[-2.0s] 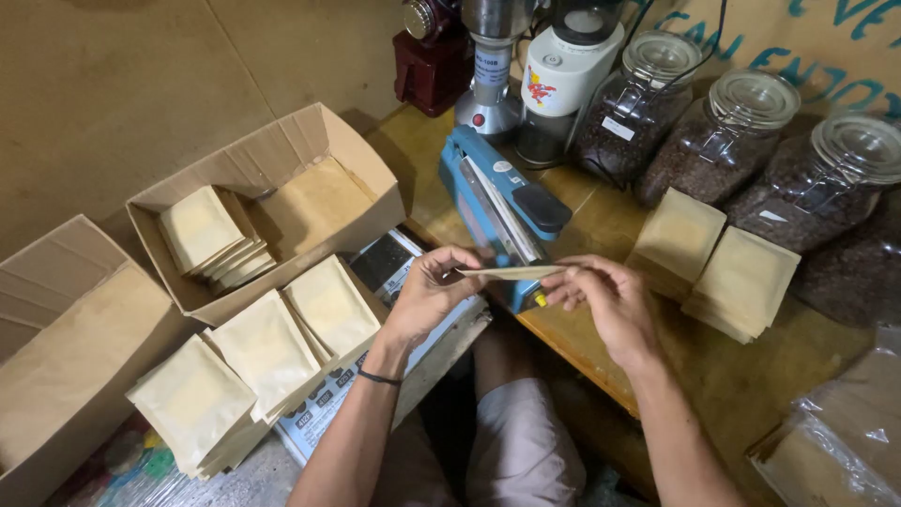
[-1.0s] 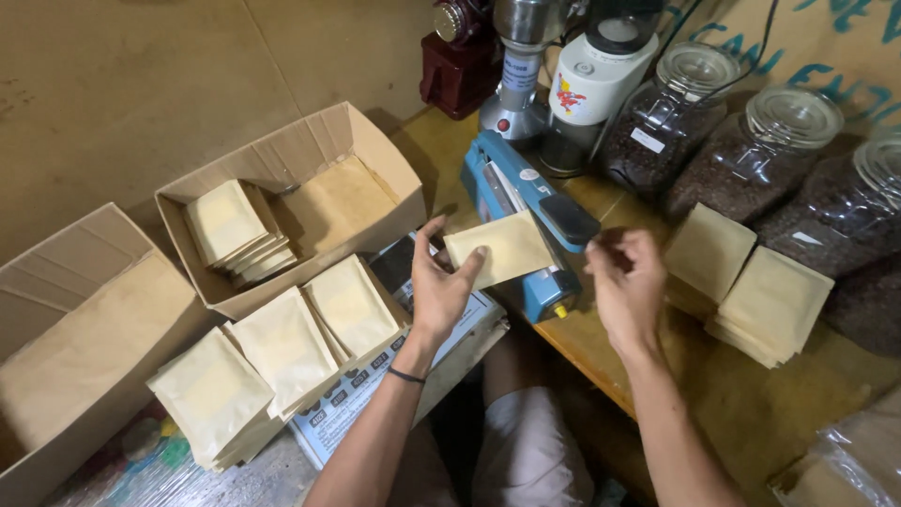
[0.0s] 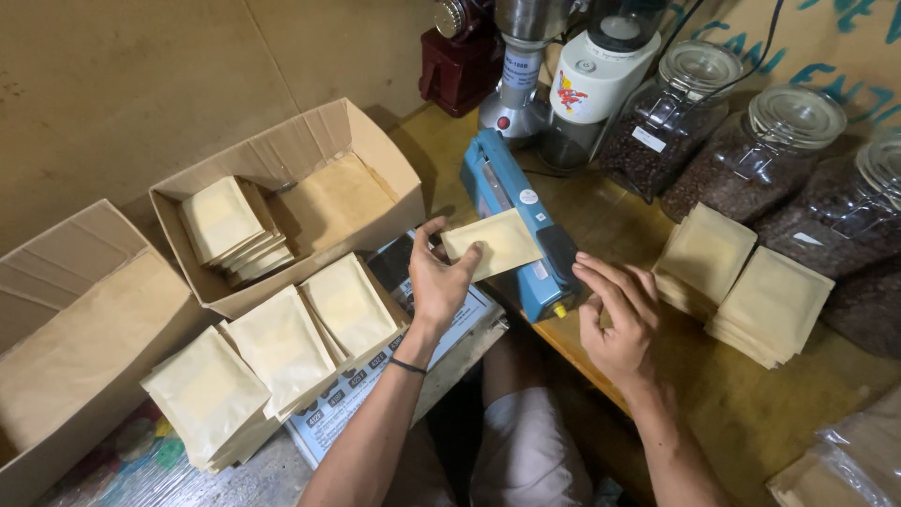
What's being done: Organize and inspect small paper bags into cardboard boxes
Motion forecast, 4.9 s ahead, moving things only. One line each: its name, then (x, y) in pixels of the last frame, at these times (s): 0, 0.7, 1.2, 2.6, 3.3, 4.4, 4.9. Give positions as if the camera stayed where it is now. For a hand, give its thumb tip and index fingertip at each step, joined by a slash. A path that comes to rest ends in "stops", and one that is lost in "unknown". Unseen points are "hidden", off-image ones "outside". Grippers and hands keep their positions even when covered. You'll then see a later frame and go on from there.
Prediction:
kraft paper pouch: (491, 244) (492, 244) (495, 245) (508, 256) (547, 313) (532, 316) (374, 311)
left hand: (476, 245)/(443, 221) (471, 244)/(439, 220) (501, 267)/(482, 240) (484, 262)/(464, 223) (536, 310)/(528, 280) (500, 317)/(488, 286) (240, 363)/(224, 363)
right hand: (599, 288)/(571, 269) (602, 292)/(572, 268) (597, 295)/(571, 266) (592, 264)/(586, 251) (596, 279)/(588, 296) (557, 311)/(549, 317) (397, 315)/(407, 293)

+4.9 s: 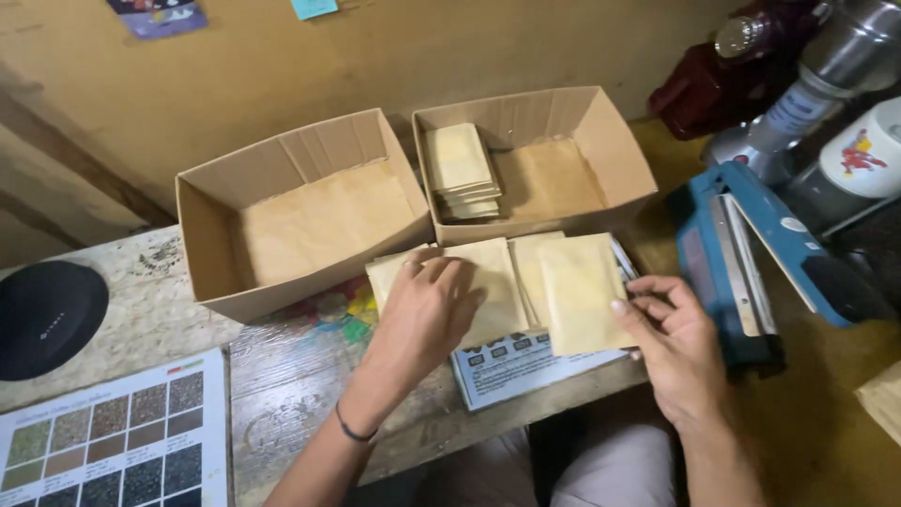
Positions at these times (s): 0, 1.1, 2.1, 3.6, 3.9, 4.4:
kraft paper pouch: (584, 293) (480, 281) stops
kraft paper pouch: (456, 156) (456, 156) (456, 156) (500, 155) (522, 188) (605, 254)
left hand: (486, 288)/(471, 282) (485, 325)/(470, 286) (467, 244)/(454, 241) (462, 178)/(429, 128) (500, 186)/(486, 172) (610, 256)/(584, 236)
right hand: (618, 306)/(633, 290) (510, 285)/(493, 277) (485, 179)/(487, 168) (532, 128)/(537, 124) (559, 159)/(557, 165) (643, 267)/(646, 262)

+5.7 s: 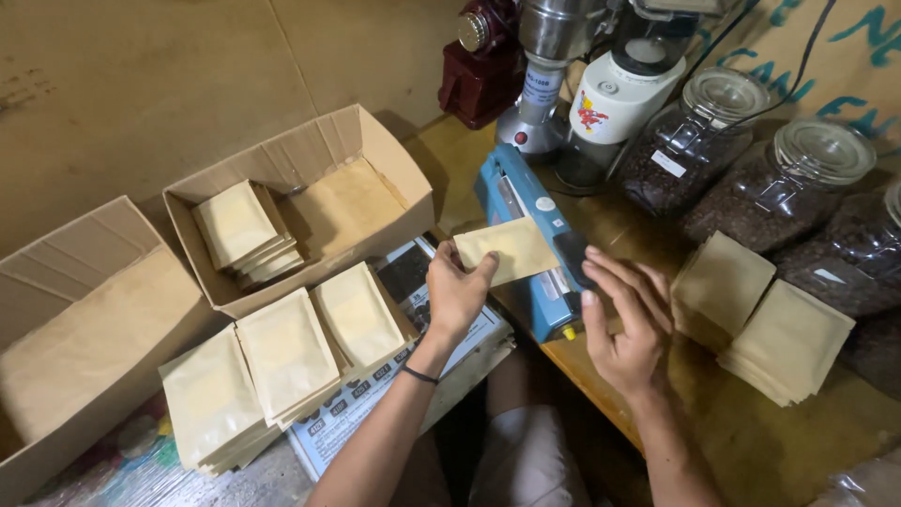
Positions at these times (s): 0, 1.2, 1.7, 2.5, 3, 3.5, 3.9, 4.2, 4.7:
left hand: (498, 253)/(478, 251) (495, 256)/(475, 252) (492, 254)/(475, 251) (469, 250)/(456, 238) (491, 265)/(450, 241) (495, 261)/(460, 240) stops
right hand: (586, 287)/(582, 265) (581, 303)/(578, 283) (574, 308)/(578, 287) (574, 309)/(580, 290) (576, 307)/(581, 285) (582, 287)/(595, 248) (588, 287)/(593, 255) (583, 304)/(582, 283) (575, 309)/(582, 288)

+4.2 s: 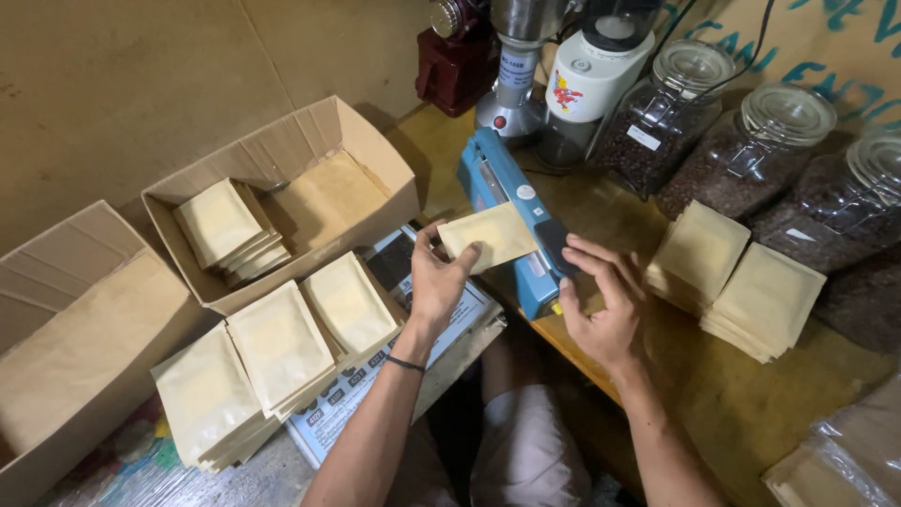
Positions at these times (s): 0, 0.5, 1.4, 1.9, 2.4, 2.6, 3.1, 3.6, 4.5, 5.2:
kraft paper pouch: (487, 238) (487, 238) (491, 238) (514, 268) (521, 282) (523, 286) (543, 306) (540, 341) (551, 322) (528, 329)
left hand: (477, 242)/(446, 224) (475, 243)/(442, 225) (470, 235)/(434, 202) (496, 276)/(463, 216) (503, 278)/(482, 229) (505, 283)/(488, 232) (523, 317)/(528, 278) (544, 301)/(543, 297) (533, 316)/(537, 315) (508, 284)/(509, 299)
right hand: (565, 275)/(561, 254) (557, 281)/(562, 260) (556, 282)/(564, 258) (576, 287)/(572, 288) (566, 297)/(568, 301) (572, 301)/(565, 309) (580, 291)/(575, 296) (560, 308)/(562, 305) (571, 306)/(573, 303) (573, 292)/(566, 296)

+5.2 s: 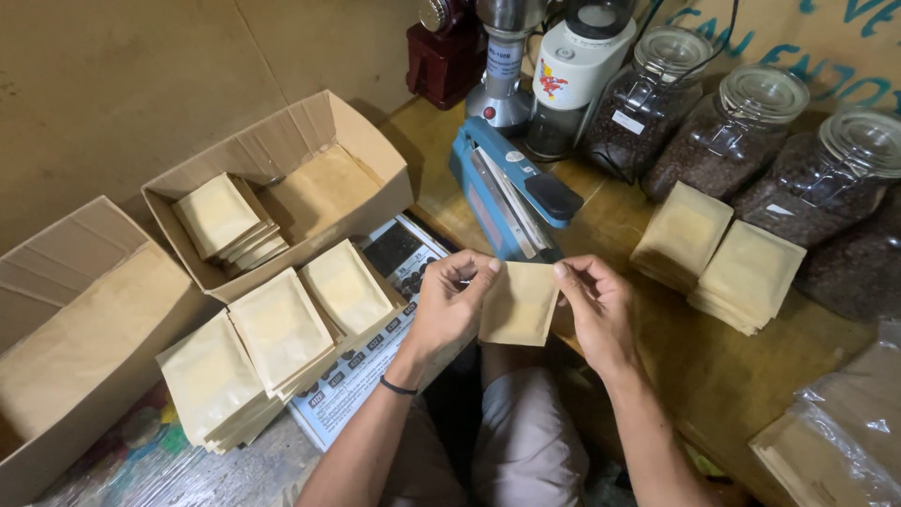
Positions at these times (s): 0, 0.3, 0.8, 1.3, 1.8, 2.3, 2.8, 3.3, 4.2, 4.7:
kraft paper pouch: (518, 303) (520, 293) (547, 282) (615, 316) (685, 283) (726, 268) (725, 265) (713, 271) stops
left hand: (498, 261)/(500, 275) (490, 252)/(502, 264) (564, 308)/(551, 304) (646, 300)/(630, 264) (718, 264)/(694, 250) (746, 294)/(753, 275) (743, 301)/(767, 272) (550, 321)/(551, 297) (318, 273)/(275, 249) (297, 287)/(268, 253)
right hand: (561, 269)/(555, 274) (523, 296)/(527, 297) (586, 312)/(588, 302) (679, 301)/(693, 274) (762, 295)/(806, 286) (787, 275)/(792, 268) (781, 273)/(791, 264) (733, 263)/(735, 265) (410, 270)/(395, 269) (263, 204)/(251, 197)

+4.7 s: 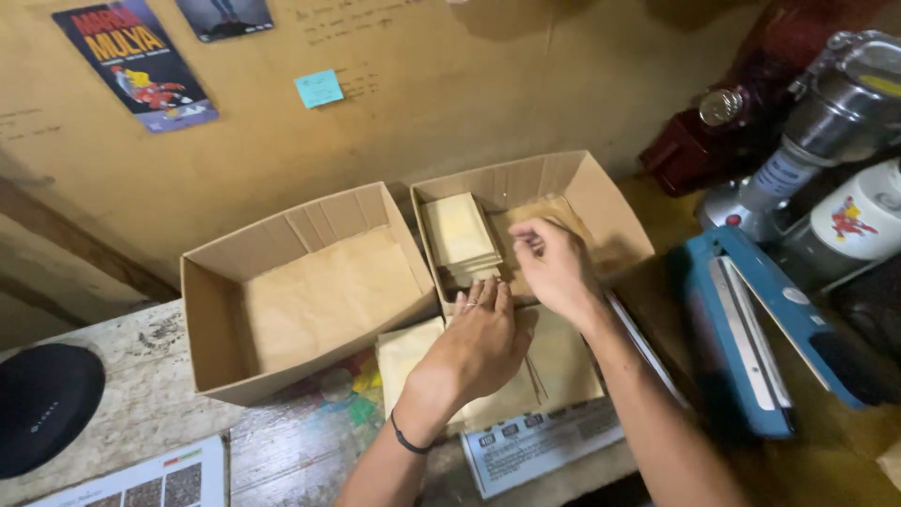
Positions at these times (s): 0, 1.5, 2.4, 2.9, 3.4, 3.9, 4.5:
kraft paper pouch: (458, 228) (518, 263) (602, 306) (649, 318) (676, 316) (686, 316) (691, 321)
left hand: (531, 336)/(504, 288) (496, 271)/(480, 262) (574, 337)/(591, 324) (643, 330)/(599, 302) (705, 336)/(673, 324) (705, 326)/(678, 319) (710, 332)/(687, 325)
right hand: (520, 244)/(512, 235) (561, 230)/(557, 244) (672, 295)/(628, 318) (709, 337)/(710, 345) (761, 357)/(748, 369) (814, 409)/(821, 401) outside

